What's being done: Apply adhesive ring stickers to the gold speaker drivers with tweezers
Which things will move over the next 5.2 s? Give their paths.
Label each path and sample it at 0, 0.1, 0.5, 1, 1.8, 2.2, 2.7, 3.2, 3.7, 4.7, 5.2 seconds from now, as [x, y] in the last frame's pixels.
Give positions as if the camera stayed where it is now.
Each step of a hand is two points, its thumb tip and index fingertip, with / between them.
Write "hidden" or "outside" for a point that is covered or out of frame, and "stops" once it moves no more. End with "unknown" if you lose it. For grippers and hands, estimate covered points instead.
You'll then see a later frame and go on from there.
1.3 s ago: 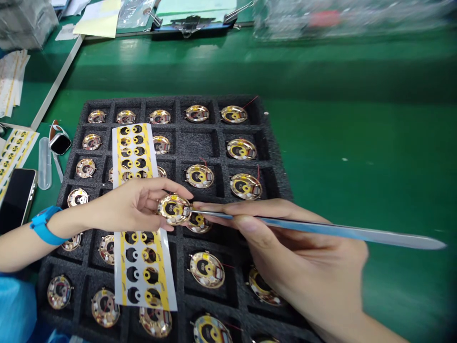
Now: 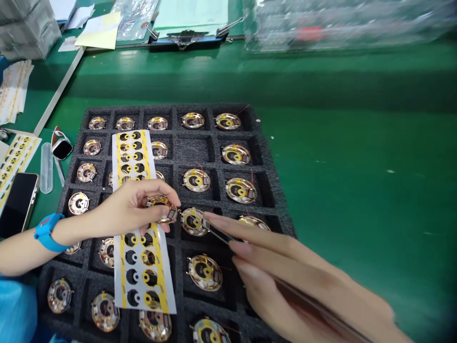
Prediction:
metal tweezers: hidden hidden [313, 226] [301, 217] [277, 225] [269, 225] [261, 288] [247, 289] [213, 297] [293, 260] [201, 253]
gold speaker driver: [161, 209] [164, 210] [166, 208] [157, 196] [193, 153] stops
gold speaker driver: [192, 120] [192, 120] [192, 120] [192, 120] [192, 120] [191, 110] [159, 205] [159, 204] [166, 213] [163, 206] [158, 199]
left hand: [173, 212]/[177, 209] [172, 208]/[179, 207] [163, 213]/[181, 202] [156, 204]/[168, 190] [187, 134]/[201, 126] [187, 116]/[182, 110] [164, 212]/[171, 198] [164, 227]/[179, 196] [169, 245]/[182, 206] [165, 231]/[171, 197] [164, 221]/[164, 190]

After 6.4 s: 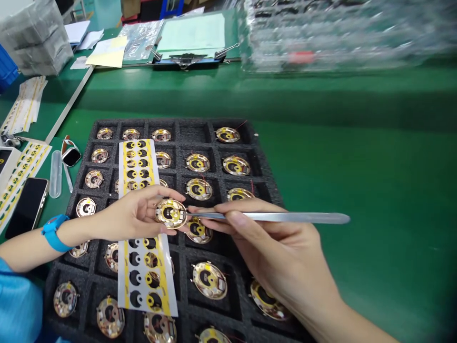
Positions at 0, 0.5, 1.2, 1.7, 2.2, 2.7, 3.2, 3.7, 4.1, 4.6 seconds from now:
metal tweezers: [268, 217] [273, 220] [271, 221] [275, 226] [279, 236] [214, 285] [291, 226] [276, 219] [240, 231] [217, 208]
gold speaker driver: [171, 213] [171, 213] [169, 215] [168, 214] [166, 215] [160, 214] [157, 206] [143, 188] [184, 115] [186, 129]
left hand: [174, 238]/[185, 204] [172, 237]/[186, 204] [170, 242]/[186, 208] [171, 225]/[184, 209] [165, 222]/[181, 210] [170, 219]/[173, 210] [155, 207]/[168, 198] [153, 190]/[149, 178] [204, 100]/[196, 103] [157, 110]/[156, 116]
right hand: [224, 211]/[216, 213] [222, 212]/[214, 212] [219, 214]/[209, 214] [216, 217]/[209, 219] [212, 221]/[202, 223] [208, 272]/[174, 256] [226, 206]/[215, 205] [228, 205]/[209, 203] [219, 219]/[193, 221] [202, 208]/[185, 205]

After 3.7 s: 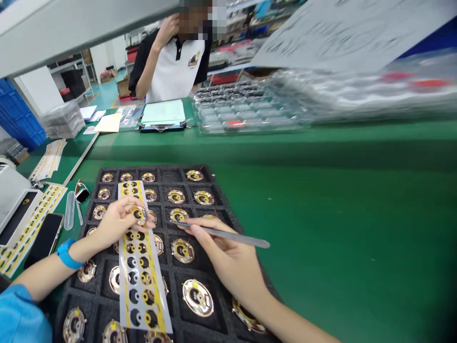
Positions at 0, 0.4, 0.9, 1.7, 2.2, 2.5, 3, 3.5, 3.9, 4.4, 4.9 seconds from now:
metal tweezers: [221, 234] [202, 243] [191, 230] [213, 243] [204, 250] [178, 260] [174, 262] [185, 240] [187, 248] [187, 261] [187, 248]
gold speaker driver: [139, 215] [165, 167] [169, 177] stops
gold speaker driver: [148, 177] hidden hidden [144, 171] [142, 216] [142, 217] [144, 222] [141, 216] [138, 215] [144, 220] [144, 222]
left hand: [145, 217]/[143, 209] [177, 157]/[174, 158] [148, 162]/[149, 166] [145, 167]/[141, 171] [143, 210]/[150, 207] [142, 211]/[151, 207] [144, 215]/[154, 212] [141, 212]/[147, 206] [143, 217]/[146, 205] [148, 235]/[154, 211] [149, 236]/[154, 213]
right hand: [192, 225]/[185, 226] [186, 234]/[173, 238] [179, 229]/[170, 229] [187, 235]/[177, 235] [175, 240]/[163, 240] [164, 243]/[150, 240] [166, 250]/[148, 241] [169, 226]/[156, 222] [166, 235]/[155, 227] [166, 241]/[153, 239] [173, 234]/[156, 229]

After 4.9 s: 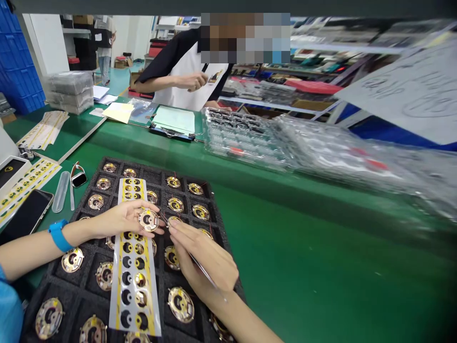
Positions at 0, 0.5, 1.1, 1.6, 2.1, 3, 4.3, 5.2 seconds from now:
metal tweezers: [191, 256] [178, 249] [177, 250] [207, 232] [209, 233] [210, 237] [218, 240] [213, 228]
gold speaker driver: [149, 220] [139, 211] [144, 215] [152, 217] [155, 222] [154, 224] [147, 222] [147, 175]
left hand: [150, 235]/[158, 213] [140, 219]/[152, 205] [146, 226]/[155, 213] [152, 235]/[162, 214] [152, 242]/[165, 221] [154, 240]/[164, 223] [152, 220]/[152, 221] [145, 174]/[148, 170]
right hand: [175, 238]/[164, 231] [153, 244]/[146, 246] [155, 248]/[147, 251] [187, 227]/[181, 225] [186, 228]/[180, 228] [182, 231]/[176, 232] [190, 227]/[183, 226] [190, 217]/[184, 217]

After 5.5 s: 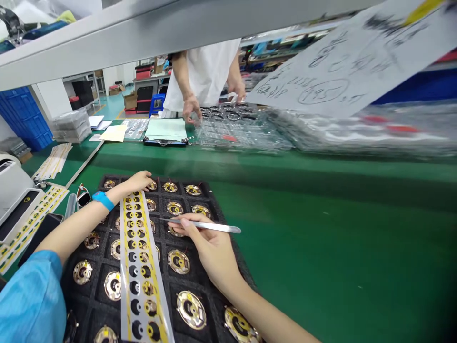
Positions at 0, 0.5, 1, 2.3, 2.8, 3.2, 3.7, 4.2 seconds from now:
metal tweezers: [201, 225] [203, 217] [211, 221] [233, 242] [248, 304] [230, 314] [247, 312] [253, 269]
sheet of ring stickers: [140, 259] [140, 259] [142, 258] [190, 254] stops
gold speaker driver: [150, 205] [150, 205] [150, 205] [149, 204] [161, 244] [170, 253] [170, 253] [164, 247]
left hand: [159, 178]/[156, 176] [135, 206]/[128, 194] [134, 209]/[133, 193] [151, 208]/[149, 201] [173, 248]/[166, 235] [174, 273]/[179, 249] [174, 270]/[179, 247] [171, 261]/[173, 240]
right hand: [180, 218]/[178, 219] [188, 211]/[183, 215] [198, 213]/[190, 227] [227, 227]/[204, 240] [203, 278]/[193, 271] [194, 282]/[178, 270] [203, 277]/[189, 262] [214, 253]/[209, 253]

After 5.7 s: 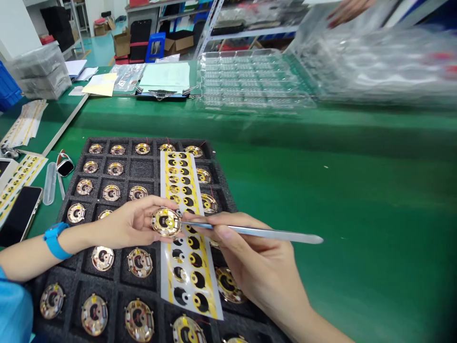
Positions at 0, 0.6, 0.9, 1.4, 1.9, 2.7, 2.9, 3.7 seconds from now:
metal tweezers: [251, 232] [247, 232] [250, 237] [253, 239] [253, 241] [265, 240] [254, 228] [249, 225]
gold speaker driver: [166, 222] [166, 224] [166, 223] [165, 223] [165, 223] [158, 224] [157, 223] [143, 165]
left hand: [165, 240]/[182, 212] [166, 241]/[184, 217] [167, 241]/[183, 218] [171, 230]/[179, 218] [170, 225]/[178, 217] [164, 219]/[170, 220] [157, 224]/[171, 219] [143, 164]/[151, 158]
right hand: [215, 225]/[207, 223] [212, 229]/[205, 227] [209, 228]/[201, 226] [207, 229]/[201, 229] [205, 229]/[197, 227] [216, 222]/[208, 220] [212, 214]/[205, 213] [211, 214]/[201, 212]

